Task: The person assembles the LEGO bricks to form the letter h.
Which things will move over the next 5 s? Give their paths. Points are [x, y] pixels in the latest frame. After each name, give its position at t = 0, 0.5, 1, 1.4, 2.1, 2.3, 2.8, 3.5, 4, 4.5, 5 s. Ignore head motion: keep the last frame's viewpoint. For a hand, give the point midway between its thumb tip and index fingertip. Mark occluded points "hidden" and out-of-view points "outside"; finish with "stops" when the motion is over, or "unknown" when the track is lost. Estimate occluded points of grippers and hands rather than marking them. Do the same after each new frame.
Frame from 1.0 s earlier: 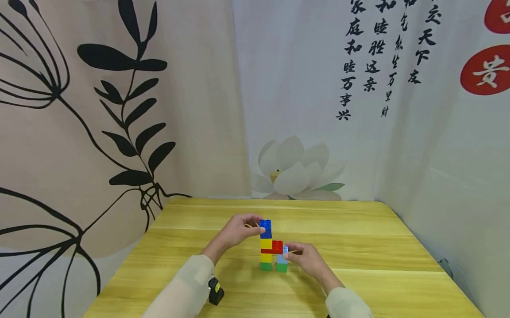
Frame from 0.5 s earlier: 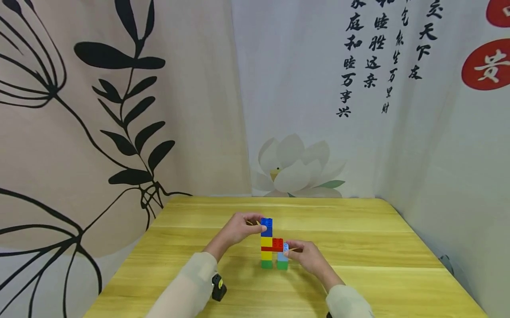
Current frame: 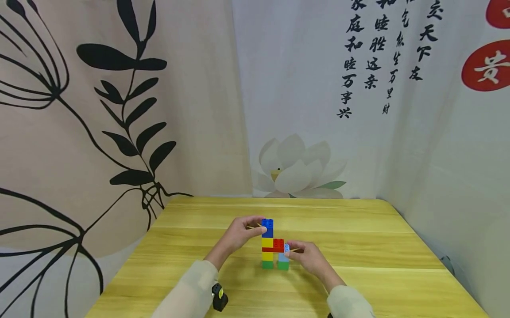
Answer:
left hand: [262, 224] [262, 223] [261, 225] [259, 232] [259, 226] [260, 224] [260, 224] [260, 228] [260, 230] [260, 233] [260, 237]

